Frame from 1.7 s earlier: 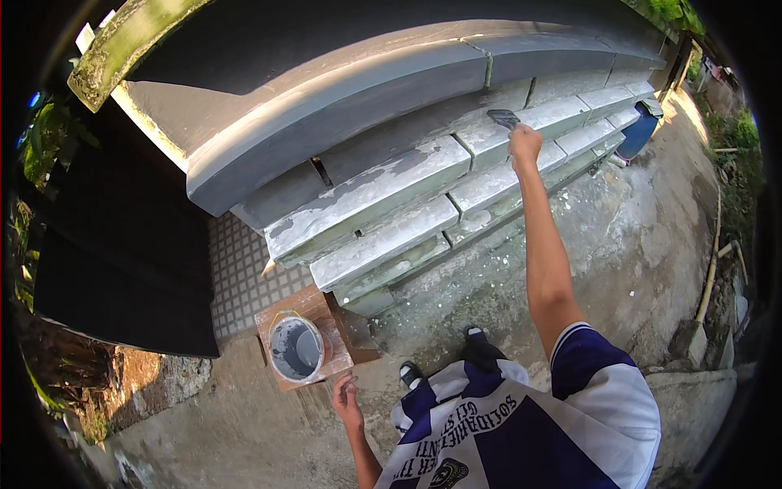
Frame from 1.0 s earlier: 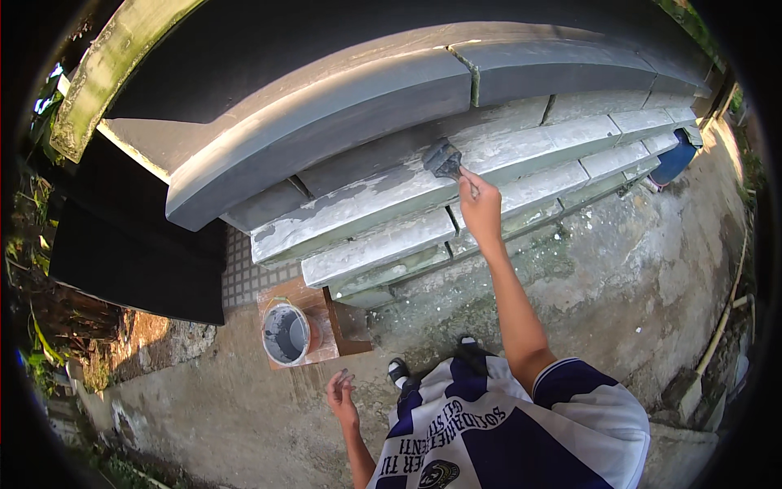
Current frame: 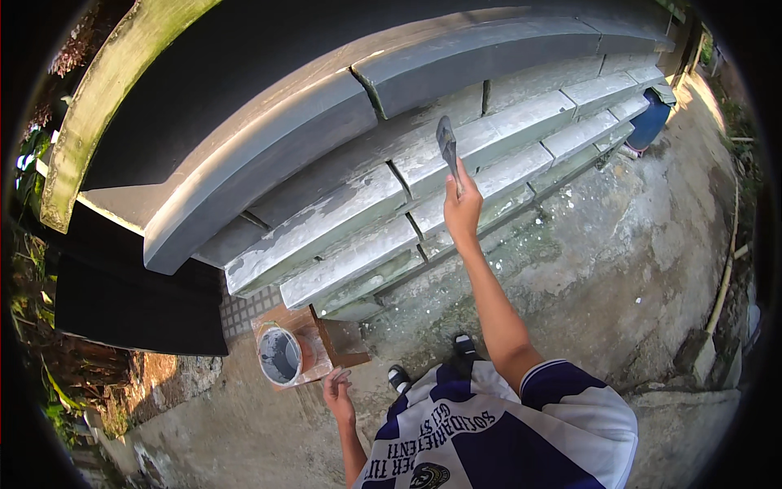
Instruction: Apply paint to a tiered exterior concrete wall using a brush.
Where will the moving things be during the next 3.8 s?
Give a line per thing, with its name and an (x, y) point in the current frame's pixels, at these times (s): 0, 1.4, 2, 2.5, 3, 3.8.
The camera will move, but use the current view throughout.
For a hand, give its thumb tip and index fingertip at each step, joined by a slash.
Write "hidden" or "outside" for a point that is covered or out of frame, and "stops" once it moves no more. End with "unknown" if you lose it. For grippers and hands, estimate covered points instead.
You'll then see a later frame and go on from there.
paint brush with red-tipped handle: (448, 149) (388, 177) (338, 212) (333, 214) (343, 217) (444, 151)
left hand: (343, 379)/(341, 369) (341, 378)/(340, 370) (329, 382)/(329, 375) (339, 388)/(339, 381) (359, 381)/(359, 373) (365, 376)/(364, 368)
right hand: (448, 180)/(454, 163) (406, 193)/(409, 180) (351, 225)/(354, 216) (351, 223)/(351, 211) (368, 221)/(365, 213) (440, 171)/(445, 163)

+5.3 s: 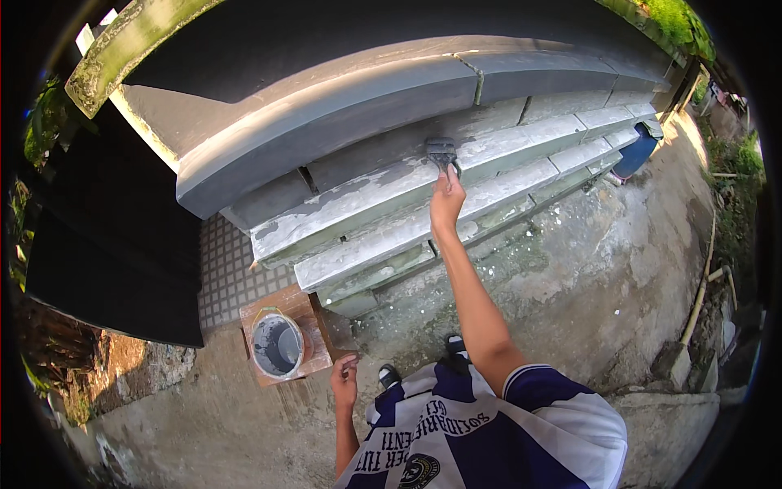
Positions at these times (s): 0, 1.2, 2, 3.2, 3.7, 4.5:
paint brush with red-tipped handle: (442, 158) (348, 214) (390, 213) (478, 143) (487, 141) (486, 143)
left hand: (354, 367)/(354, 359) (351, 378)/(350, 369) (339, 377)/(338, 369) (379, 374)/(375, 366) (381, 359)/(378, 351) (386, 362)/(384, 355)
right hand: (432, 177)/(436, 167) (378, 221)/(376, 207) (397, 251)/(391, 235) (479, 160)/(479, 151) (483, 158)/(486, 148) (485, 156)/(489, 143)

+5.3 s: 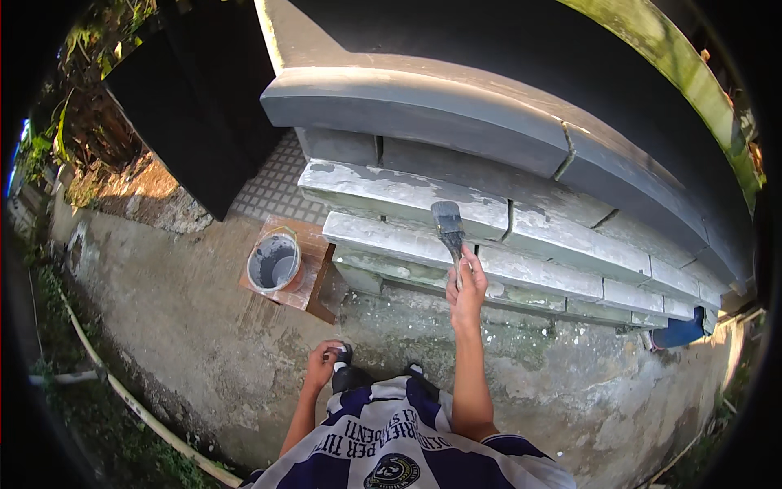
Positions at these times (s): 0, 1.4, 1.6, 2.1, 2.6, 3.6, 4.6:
paint brush with red-tipped handle: (452, 235) (279, 305) (277, 284) (289, 279) (278, 273) (276, 272) (270, 269)
left hand: (333, 354)/(339, 347) (214, 334)/(206, 331) (199, 321)/(195, 316) (222, 295)/(223, 294) (254, 278)/(256, 277) stops
right hand: (466, 260)/(462, 247) (281, 310)/(286, 315) (278, 290)/(283, 294) (283, 281)/(286, 284) (277, 274)/(280, 278) (276, 273)/(277, 275) (272, 270)/(274, 267)

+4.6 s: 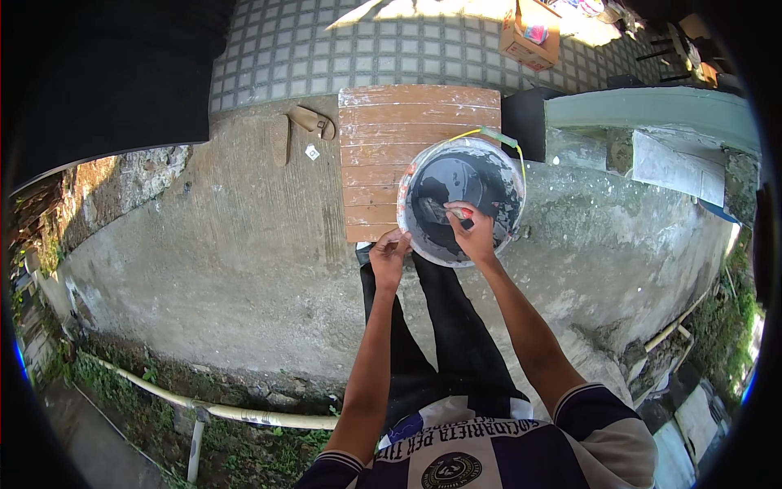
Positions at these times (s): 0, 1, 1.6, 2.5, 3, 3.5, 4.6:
paint brush with red-tipped handle: (442, 211) (457, 238) (467, 211) (466, 208) (461, 208) (463, 216) (583, 369)
left hand: (407, 236)/(405, 231) (314, 297)/(320, 296) (424, 258)/(420, 244) (429, 254)/(428, 246) (432, 257)/(430, 249) (427, 264)/(427, 252) (373, 298)/(371, 290)
right hand: (450, 213)/(451, 206) (471, 249)/(472, 243) (460, 228)/(465, 217) (457, 232)/(456, 224) (451, 233)/(452, 220) (462, 236)/(463, 228) (570, 386)/(562, 381)

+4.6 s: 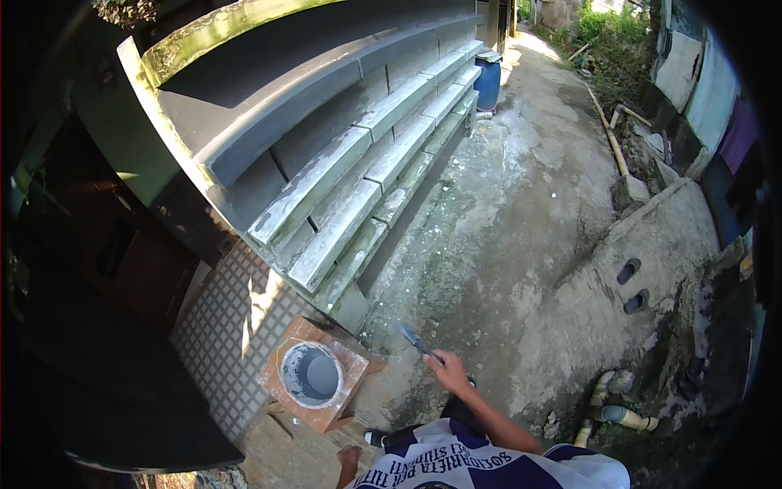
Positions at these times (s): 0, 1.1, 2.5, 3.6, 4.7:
paint brush with red-tipped handle: (419, 344) (506, 197) (351, 96) (374, 85) (377, 88)
left hand: (358, 448)/(356, 447) (438, 293)/(432, 294) (501, 291)/(492, 292) (501, 300)/(500, 298) (497, 286)/(492, 287)
right hand: (427, 359)/(432, 362) (522, 204)/(517, 204) (364, 90)/(358, 91) (384, 86)/(381, 81) (387, 98)/(383, 95)

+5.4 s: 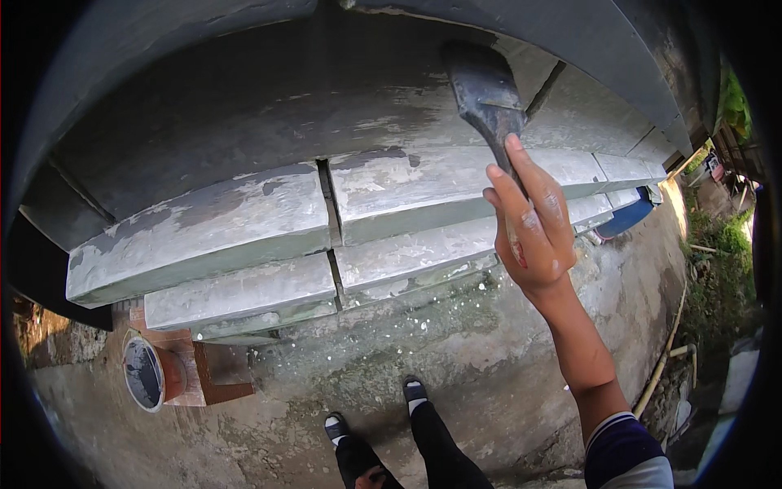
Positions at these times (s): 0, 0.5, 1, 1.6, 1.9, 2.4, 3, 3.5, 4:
paint brush with red-tipped handle: (496, 120) (531, 103) (537, 95) (505, 101) (461, 97) (549, 105) (295, 118) (574, 104) (561, 116)
left hand: (382, 473)/(378, 468) (382, 476)/(381, 468) (377, 477)/(376, 468) (380, 475)/(376, 467) (377, 474)/(375, 467) (369, 475)/(367, 469) (375, 475)/(371, 469) (366, 471)/(364, 466) (368, 471)/(364, 465)
right hand: (485, 192)/(483, 173) (513, 166)/(510, 150) (520, 159)/(519, 150) (487, 143)/(487, 136) (423, 141)/(435, 130) (532, 140)/(518, 130) (300, 179)/(302, 167) (585, 149)/(552, 144) (590, 174)/(555, 191)

